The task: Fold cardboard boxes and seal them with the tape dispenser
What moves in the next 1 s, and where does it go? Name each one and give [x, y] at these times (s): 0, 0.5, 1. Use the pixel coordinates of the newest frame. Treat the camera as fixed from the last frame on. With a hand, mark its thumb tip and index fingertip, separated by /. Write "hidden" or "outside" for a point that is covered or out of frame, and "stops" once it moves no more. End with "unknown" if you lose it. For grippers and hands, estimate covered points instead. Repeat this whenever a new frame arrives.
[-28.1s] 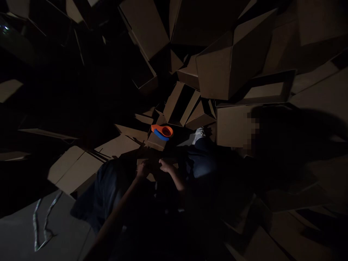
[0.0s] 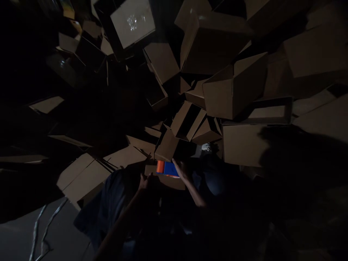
orange and blue tape dispenser: [168, 169] [167, 174] [161, 175]
right hand: [173, 158]/[172, 165] [172, 162]/[172, 170] [168, 164]/[168, 169]

